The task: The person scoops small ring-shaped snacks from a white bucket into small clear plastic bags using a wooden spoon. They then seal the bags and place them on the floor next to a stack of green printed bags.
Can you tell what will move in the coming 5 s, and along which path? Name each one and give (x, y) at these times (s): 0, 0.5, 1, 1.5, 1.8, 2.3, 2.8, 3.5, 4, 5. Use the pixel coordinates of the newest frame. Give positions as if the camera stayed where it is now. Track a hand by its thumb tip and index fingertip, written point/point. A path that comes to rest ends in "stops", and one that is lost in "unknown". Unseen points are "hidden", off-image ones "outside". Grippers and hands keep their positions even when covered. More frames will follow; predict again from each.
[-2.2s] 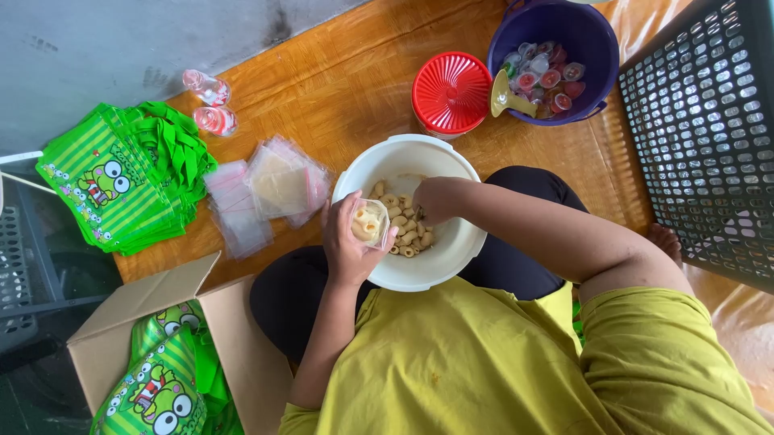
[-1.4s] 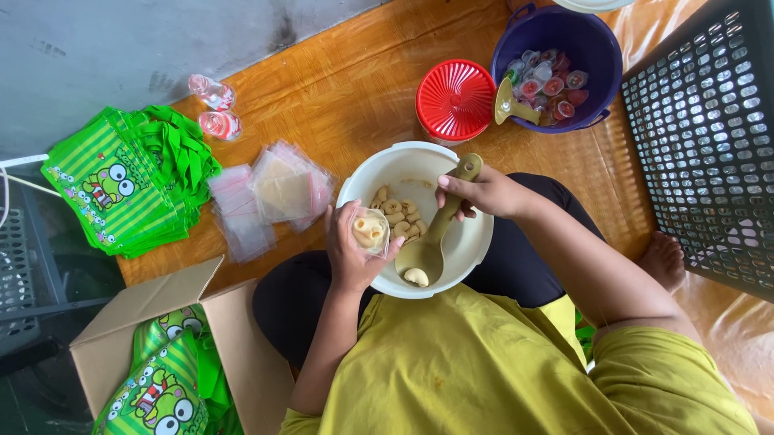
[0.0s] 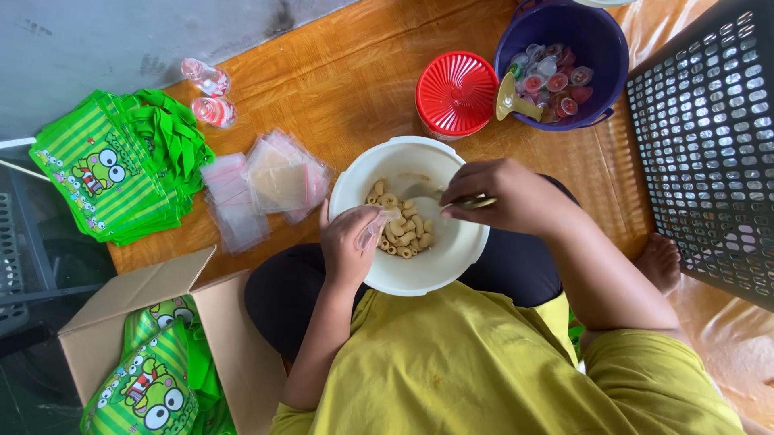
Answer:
olive-brown spoon: (445, 197) (437, 210) (431, 221) (472, 195) (453, 200) (428, 221) (416, 232) (487, 188) (453, 199) hidden
clear zip bag with snacks: (375, 226) (375, 226) (358, 226) (367, 225) stops
left hand: (385, 222)/(382, 214) (387, 224)/(379, 215) (392, 237)/(348, 200) (395, 239)/(356, 196) (395, 237)/(357, 197) (389, 229)/(360, 196) (389, 230)/(360, 196) stops
right hand: (443, 212)/(442, 204) (421, 243)/(425, 234) (429, 191)/(429, 203) (509, 185)/(486, 190) (462, 224)/(457, 211) (414, 247)/(412, 250) (409, 245)/(422, 243) (539, 151)/(497, 171) (452, 215)/(452, 207) (414, 244)/(418, 242)

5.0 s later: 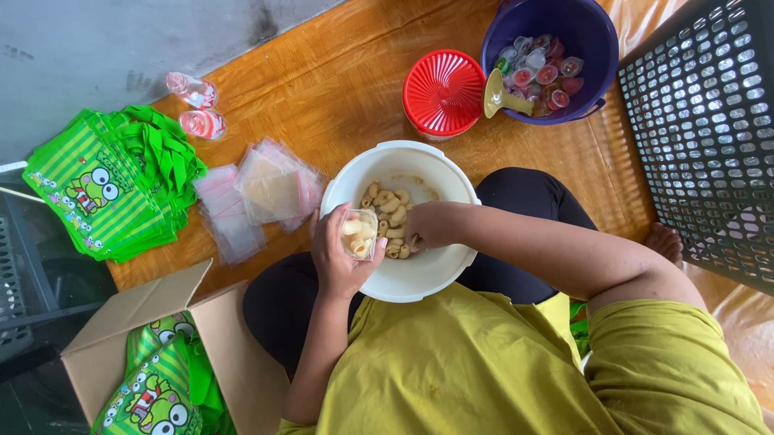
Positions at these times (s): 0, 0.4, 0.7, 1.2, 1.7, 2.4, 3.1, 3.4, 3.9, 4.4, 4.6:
olive-brown spoon: hidden hidden (405, 238) (447, 219) (431, 229) (440, 222) (446, 217) (446, 228) (433, 209) (408, 241) (401, 248)
left hand: (386, 243)/(349, 206) (386, 243)/(349, 206) (387, 244)/(351, 206) (387, 243)/(346, 205) (389, 244)/(353, 209) (374, 229)/(367, 229) (385, 243)/(343, 205) (385, 246)/(348, 207) (384, 242)/(351, 211) (376, 234)/(359, 213) (379, 236)/(360, 213)
right hand: (410, 249)/(414, 247) (412, 260)/(408, 254) (384, 228)/(406, 232) (470, 181)/(450, 199) (441, 269)/(430, 235) (414, 254)/(415, 249) (464, 172)/(449, 194) (464, 242)/(444, 226) (436, 209)/(432, 203) (410, 272)/(420, 276) (386, 256)/(406, 258)

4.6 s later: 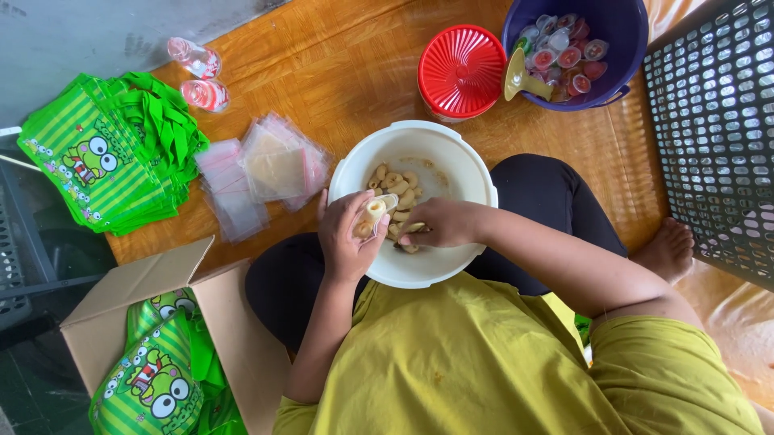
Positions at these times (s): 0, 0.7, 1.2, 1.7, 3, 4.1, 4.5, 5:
olive-brown spoon: (411, 232) (460, 224) (447, 319) (422, 234) (499, 214) (426, 219) (435, 230) (435, 230)
clear zip bag with snacks: (374, 215) (365, 218) (367, 224) (370, 212) (362, 216) (357, 235) (370, 228) (386, 183)
left hand: (389, 218)/(371, 194) (397, 227)/(357, 188) (394, 229)/(349, 184) (384, 219)/(367, 192) (389, 221)/(347, 187) (316, 216)/(330, 197) (333, 223)/(345, 195) (420, 197)/(379, 155)
right hand: (396, 239)/(415, 242) (469, 184)/(456, 198) (474, 265)/(448, 244) (433, 224)/(428, 220) (538, 179)/(518, 189) (431, 228)/(428, 226) (422, 248)/(393, 195) (404, 214)/(400, 167)

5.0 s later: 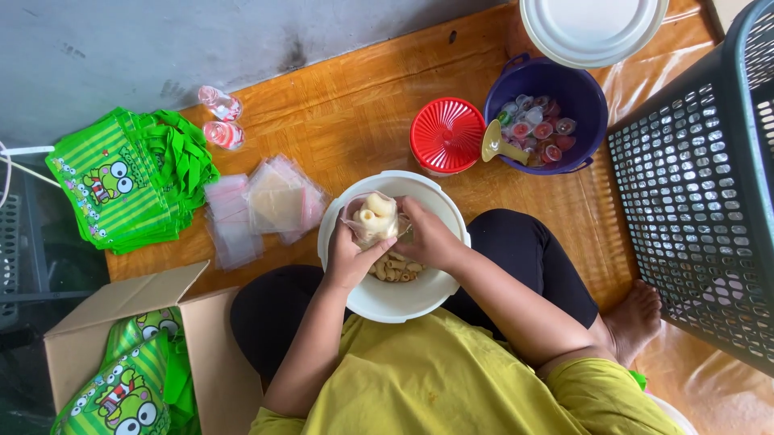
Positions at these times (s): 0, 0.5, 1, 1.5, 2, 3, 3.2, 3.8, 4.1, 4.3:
clear zip bag with snacks: (374, 220) (388, 219) (389, 226) (383, 222) (384, 239) (383, 247) (373, 239) (383, 242) stops
left hand: (403, 235)/(369, 195) (403, 248)/(378, 203) (403, 247)/(384, 212) (408, 252)/(389, 214) (373, 222)/(384, 209) (378, 225)/(383, 215) (356, 217)/(367, 211) (396, 246)/(382, 207) (387, 231)/(379, 207) (385, 228)/(381, 210)
right hand: (388, 250)/(388, 207) (387, 234)/(386, 196) (393, 237)/(387, 194) (387, 235)/(393, 196) (383, 242)/(385, 203) (404, 225)/(409, 210) (403, 222)/(403, 191) (383, 238)/(384, 218) (386, 232)/(386, 214) (388, 229)/(386, 220)

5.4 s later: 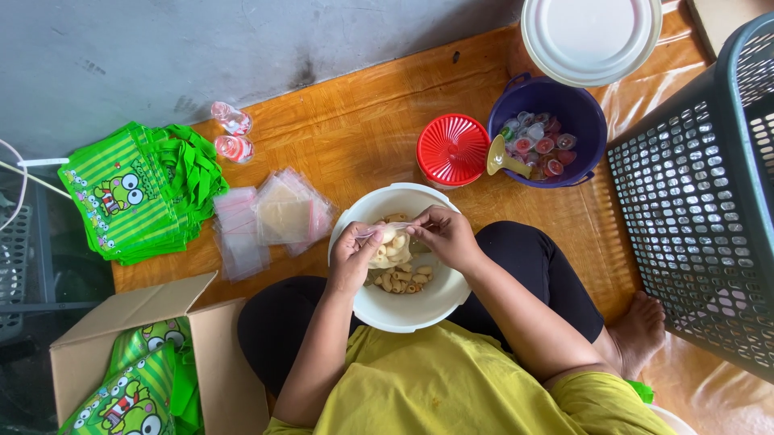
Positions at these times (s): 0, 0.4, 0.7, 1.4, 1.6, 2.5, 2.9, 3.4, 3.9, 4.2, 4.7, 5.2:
olive-brown spoon: (412, 250) (412, 250) (412, 250) (412, 250) (412, 250) (412, 250) (412, 250) (412, 250) (412, 250) (412, 250) (412, 250) (394, 254)
clear zip bag with snacks: (388, 245) (389, 247) (390, 253) (395, 253) (395, 252) (390, 245) (384, 246) (372, 249) (394, 251) (370, 148) (348, 155) (348, 155)
left hand: (380, 229)/(378, 229) (380, 230)/(380, 222) (383, 233)/(383, 228) (389, 241)/(386, 236) (387, 242)/(387, 237) (385, 237)/(384, 238) (380, 234)/(379, 242) (353, 232)/(358, 235) (362, 246)/(349, 218) (242, 243)/(236, 237) (308, 232)/(307, 233) (283, 224)/(285, 225)
right hand: (409, 229)/(411, 225) (406, 231)/(407, 225) (399, 236)/(406, 232) (398, 239)/(401, 234) (401, 236)/(402, 231) (399, 239)/(402, 235) (397, 240)/(400, 238) (400, 234)/(419, 235) (379, 259)/(377, 235) (344, 162)/(364, 127) (390, 255)/(387, 247) (406, 262)/(409, 257)

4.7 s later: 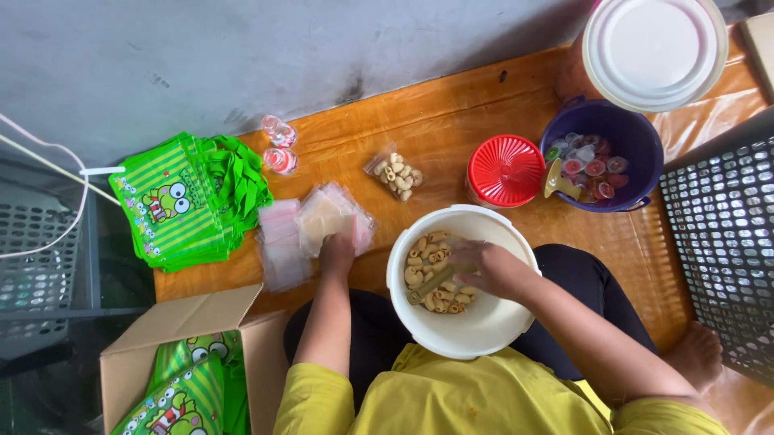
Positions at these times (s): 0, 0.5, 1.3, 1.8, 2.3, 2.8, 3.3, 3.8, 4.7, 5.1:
olive-brown spoon: (435, 280) (448, 271) (467, 280) stops
empty clear zip bag: hidden (330, 220) (374, 237) (449, 260) (460, 250) (463, 245) (452, 234) (454, 251) (462, 253) (461, 257)
left hand: (350, 244)/(348, 245) (328, 235)/(329, 236) (371, 251)/(357, 240) (452, 271)/(436, 270) (450, 264)/(438, 259) (444, 255)/(439, 249) (439, 257)/(417, 230) (409, 252)/(420, 265) (439, 267)/(444, 247) (436, 270)/(423, 275)
right hand: (456, 275)/(451, 266) (461, 280)/(463, 275) (454, 263)/(453, 238) (460, 260)/(462, 258) (471, 234)/(468, 235) (484, 226)/(483, 223) (488, 218)/(483, 215) (506, 286)/(480, 241) (489, 257)/(484, 252) (484, 270)/(480, 266)

